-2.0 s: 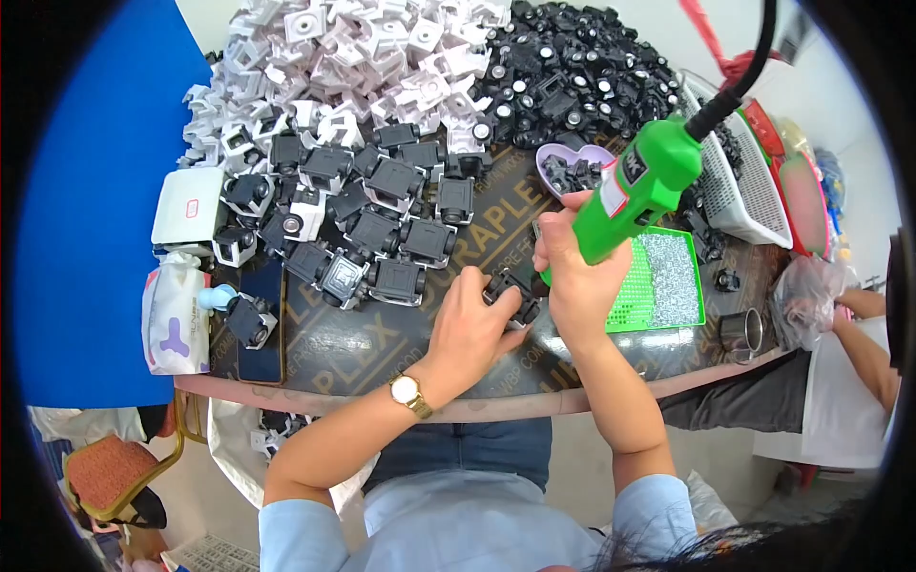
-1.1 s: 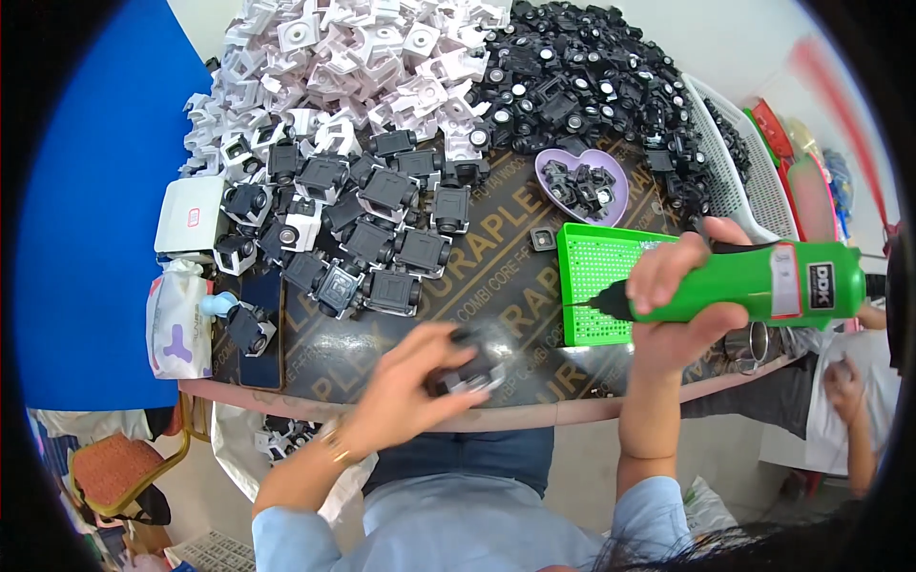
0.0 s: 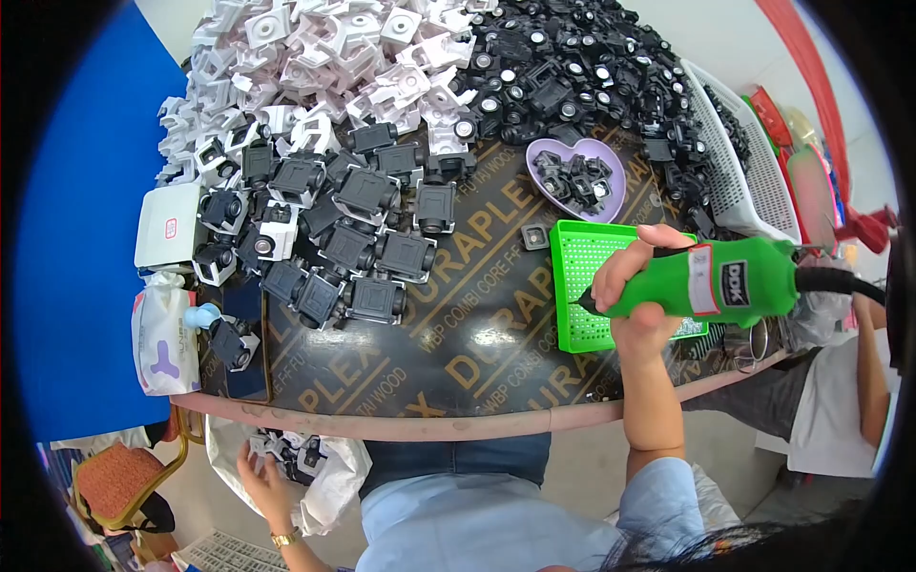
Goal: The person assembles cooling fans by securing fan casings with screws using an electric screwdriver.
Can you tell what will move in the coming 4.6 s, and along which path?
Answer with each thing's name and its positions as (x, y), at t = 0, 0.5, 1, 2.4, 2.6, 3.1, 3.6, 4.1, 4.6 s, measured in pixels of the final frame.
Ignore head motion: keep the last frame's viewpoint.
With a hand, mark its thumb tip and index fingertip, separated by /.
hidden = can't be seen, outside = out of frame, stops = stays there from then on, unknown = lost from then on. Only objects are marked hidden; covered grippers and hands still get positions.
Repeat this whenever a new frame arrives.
green electric screwdriver: (694, 280) (684, 268) (749, 317) (591, 235) (571, 213) (586, 198) (710, 227) (694, 245) (693, 256)
black and white fan casing: (375, 299) (375, 299) (438, 352) (480, 324) stops
left hand: (267, 461)/(243, 446) (290, 410)/(281, 385) (424, 368)/(429, 343) (464, 355)/(481, 322) (468, 354)/(482, 322) (466, 344)/(483, 321) stops
right hand: (648, 325)/(641, 217) (631, 313)/(631, 224) (759, 388)/(736, 245) (505, 317)/(498, 205) (451, 290)/(480, 215) (464, 269)/(485, 213) (682, 260)/(659, 180) (641, 293)/(621, 207) (618, 298)/(619, 224)

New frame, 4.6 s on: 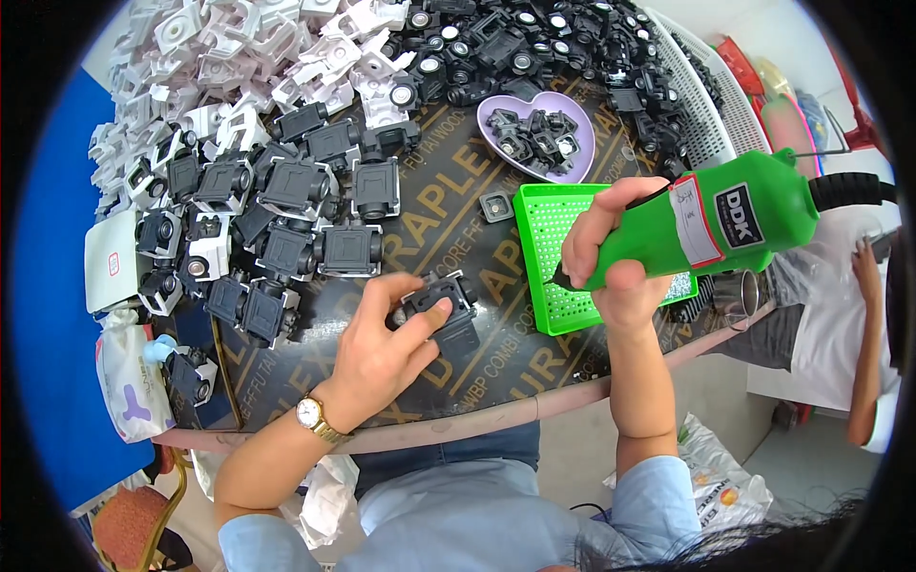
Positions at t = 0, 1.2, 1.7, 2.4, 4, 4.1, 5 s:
green electric screwdriver: (694, 223) (479, 155) (487, 130) (749, 172) (694, 238) (693, 238) (583, 189)
black and white fan casing: (442, 312) (456, 322) (453, 320) (432, 288) (434, 288) (435, 286) (444, 287)
left hand: (428, 340)/(448, 305) (428, 330)/(463, 314) (426, 334)/(463, 317) (418, 320)/(442, 283) (423, 326)/(436, 282) (424, 326)/(437, 282) (440, 326)/(444, 285)
right hand: (608, 282)/(598, 186) (379, 298)/(377, 216) (374, 230)/(397, 166) (718, 229)/(620, 98) (611, 304)/(603, 186) (608, 301)/(602, 186) (439, 296)/(456, 169)

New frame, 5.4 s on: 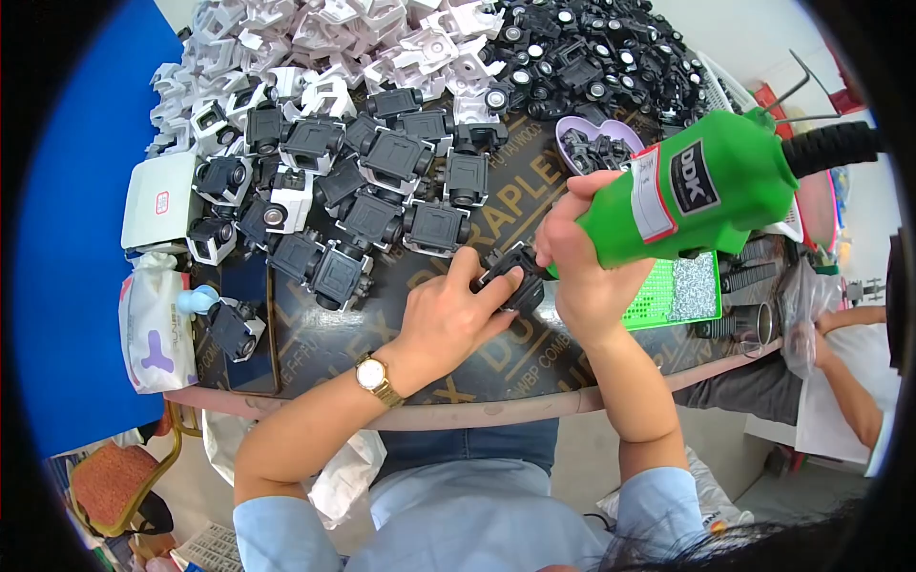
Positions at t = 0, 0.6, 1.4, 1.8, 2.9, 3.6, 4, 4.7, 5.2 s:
green electric screwdriver: (668, 196) (700, 239) (756, 295) (746, 287) (724, 297) (738, 318) (721, 313) (711, 321) (681, 261)
black and white fan casing: (511, 279) (514, 282) (497, 291) (498, 290) (512, 291) hidden hidden (516, 290) (515, 293)
right hand: (523, 223)/(563, 184) (609, 316)/(583, 175) (725, 340)/(700, 224) (696, 333)/(678, 232) (694, 388)/(650, 192) (707, 422)/(679, 211) (672, 403)/(647, 206) (651, 398)/(633, 208) (538, 308)/(587, 230)

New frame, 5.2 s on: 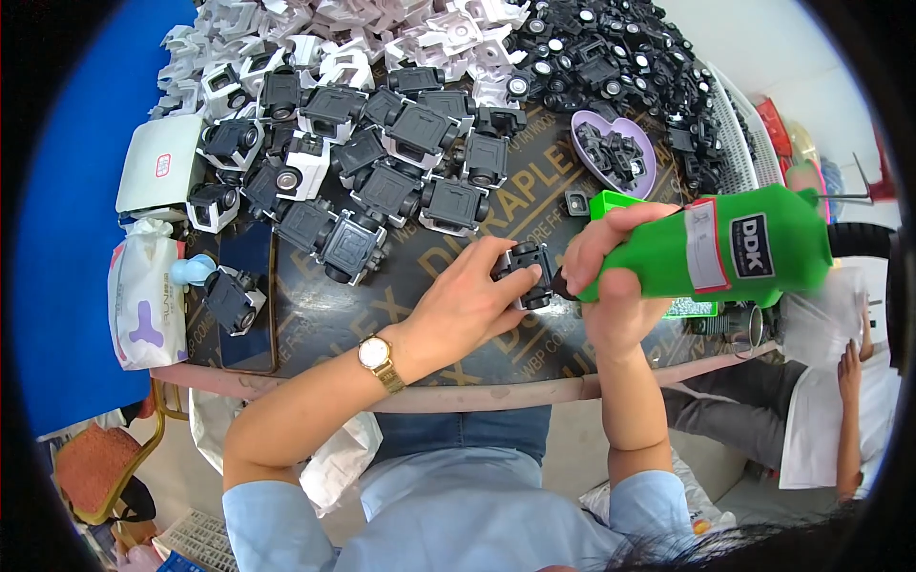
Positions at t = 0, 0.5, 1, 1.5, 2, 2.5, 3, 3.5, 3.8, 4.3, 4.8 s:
green electric screwdriver: (701, 249) (698, 224) (766, 232) (759, 257) (763, 283) (780, 284) (768, 261) (738, 258) (738, 287) (778, 313) (783, 320)
black and white fan casing: (525, 276) (523, 275) (511, 318) (462, 373) (505, 334) (360, 434) (261, 454) hidden hidden hidden hidden
black and white fan casing: (352, 247) (352, 247) (352, 247) (352, 247) (352, 247) (352, 247) (352, 247) (352, 247) (352, 247) (362, 249) (398, 293)
left hand: (510, 315)/(535, 277) (507, 315)/(533, 274) (492, 318)/(507, 296) (434, 365)/(465, 361) (492, 352)/(492, 298) (289, 440)/(352, 391) (262, 452)/(244, 446) (248, 435)/(221, 420) (252, 390)/(229, 383) (376, 298)/(375, 265) (400, 337)/(402, 290)
right hand: (565, 286)/(614, 214) (589, 227)/(611, 184) (785, 246)/(743, 170) (788, 294)/(750, 192) (778, 350)/(736, 217) (806, 341)/(780, 219) (748, 295)/(711, 204) (691, 298)/(672, 220) (705, 320)/(693, 233) (793, 362)/(775, 252) (796, 371)/(784, 257)

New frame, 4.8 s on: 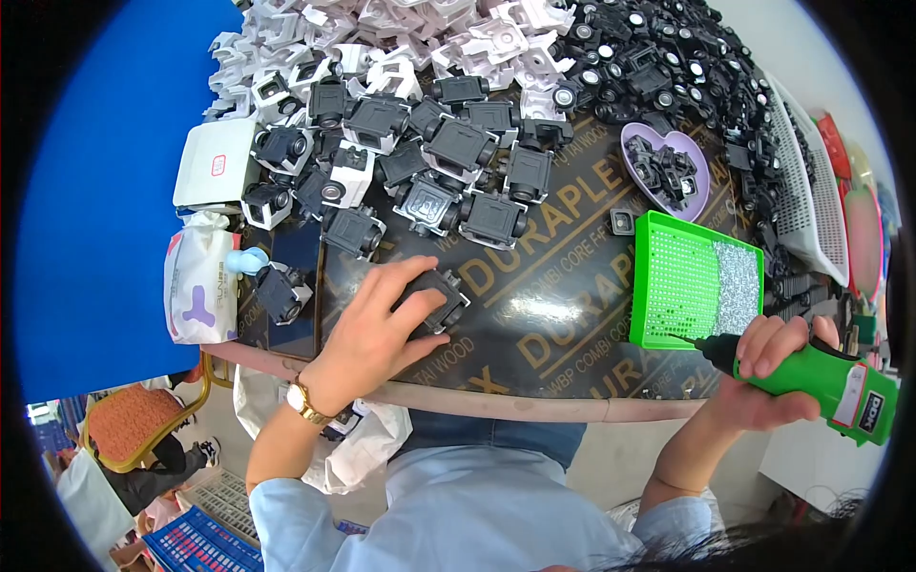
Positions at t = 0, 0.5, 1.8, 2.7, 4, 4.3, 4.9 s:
green electric screwdriver: (811, 376) (812, 370) (757, 303) (731, 274) (776, 353) stops
black and white fan casing: (434, 300) (445, 310) (568, 307) (580, 312) (561, 294) stops
left hand: (435, 340)/(438, 299) (434, 335)/(442, 294) (540, 337)/(571, 306) (549, 337)/(578, 312) (528, 317)/(573, 291) stops
right hand: (813, 435)/(824, 304) (816, 431)/(826, 299) (717, 375)/(694, 199) (664, 239)/(682, 209) (736, 386)/(748, 280) (723, 389)/(742, 285) (714, 373)/(737, 279)

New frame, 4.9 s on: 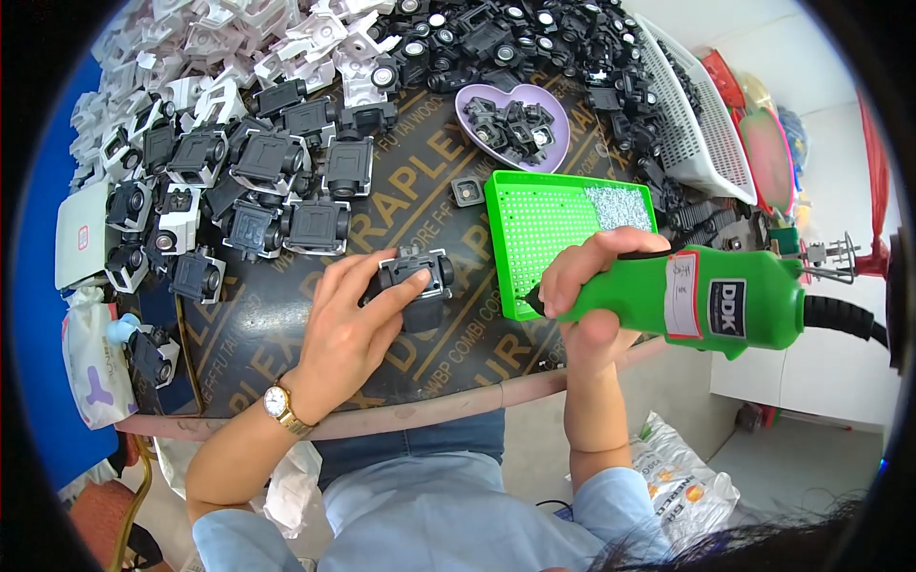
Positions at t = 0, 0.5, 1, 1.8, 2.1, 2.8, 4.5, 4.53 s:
green electric screwdriver: (677, 295) (700, 318) (547, 219) (495, 137) (414, 133) (735, 208) (661, 235) (649, 233)
left hand: (390, 318)/(423, 277) (407, 317)/(441, 284) (404, 322)/(436, 289) (401, 317)/(442, 299) (400, 321)/(424, 305) (389, 305)/(427, 268) (416, 329)/(420, 286) (416, 329)/(420, 287)
right hand: (595, 341)/(606, 221) (716, 427)/(690, 172) (384, 334)/(420, 125) (348, 226)/(384, 163) (320, 209)/(389, 162) (699, 243)/(659, 158) (589, 339)/(534, 141) (572, 339)/(522, 143)

